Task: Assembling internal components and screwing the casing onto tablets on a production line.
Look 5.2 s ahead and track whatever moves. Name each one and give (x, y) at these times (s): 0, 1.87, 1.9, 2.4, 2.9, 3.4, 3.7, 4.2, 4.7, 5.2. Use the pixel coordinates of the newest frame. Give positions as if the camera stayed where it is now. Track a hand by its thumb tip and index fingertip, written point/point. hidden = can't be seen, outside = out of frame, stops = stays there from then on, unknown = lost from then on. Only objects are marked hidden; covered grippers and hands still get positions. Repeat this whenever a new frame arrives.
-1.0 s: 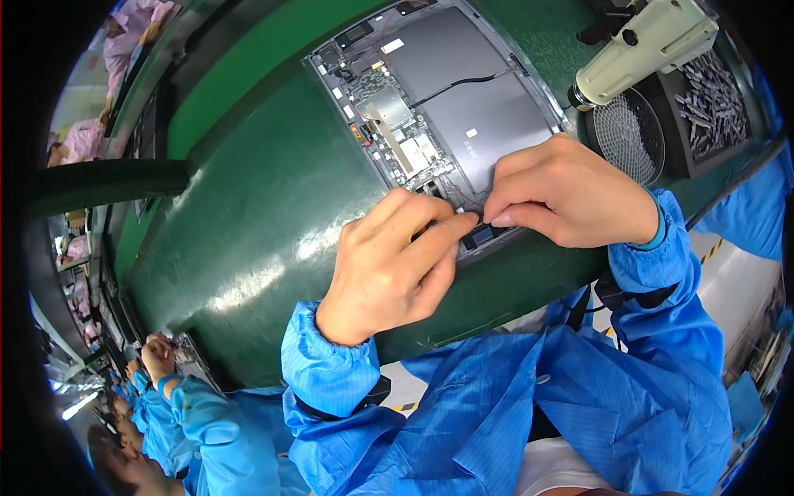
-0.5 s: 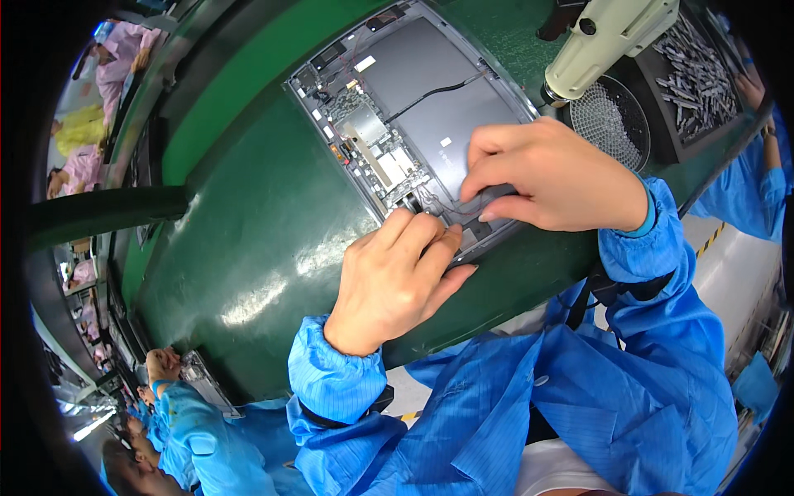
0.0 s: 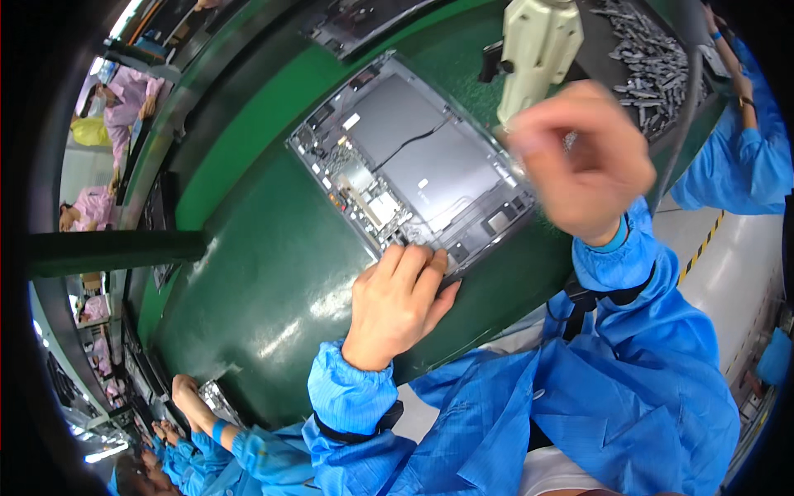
cream electric screwdriver: (536, 52) (605, 58) (616, 61) (511, 164) (498, 184) (502, 182) (487, 197) (598, 91) (597, 62) (584, 55)
left hand: (443, 284)/(443, 261) (438, 272)/(436, 255) (441, 271)/(439, 253) (447, 268)/(440, 249) (447, 270)/(442, 250) (451, 269)/(443, 248) (445, 267)/(440, 246) (447, 268)/(438, 251) (441, 272)/(435, 253) (438, 272)/(433, 252)
right hand: (519, 124)/(532, 127) (557, 48)/(546, 55) (573, 46)/(554, 50) (483, 207)/(445, 182) (485, 212)/(443, 189) (503, 196)/(451, 181) (451, 245)/(442, 200) (576, 60)/(527, 63) (549, 47)/(548, 46) (533, 45)/(536, 47)

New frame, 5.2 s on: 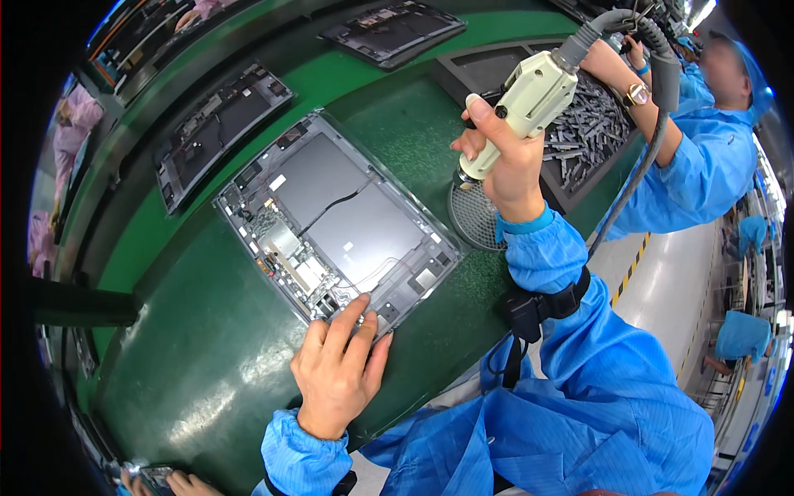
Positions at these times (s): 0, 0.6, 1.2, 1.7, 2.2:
cream electric screwdriver: (519, 112) (541, 151) (390, 285) (405, 303) (415, 284)
right hand: (470, 104)/(471, 106) (521, 123)/(488, 128) (372, 307)/(345, 277) (420, 313)/(359, 287) (444, 276)/(366, 278)

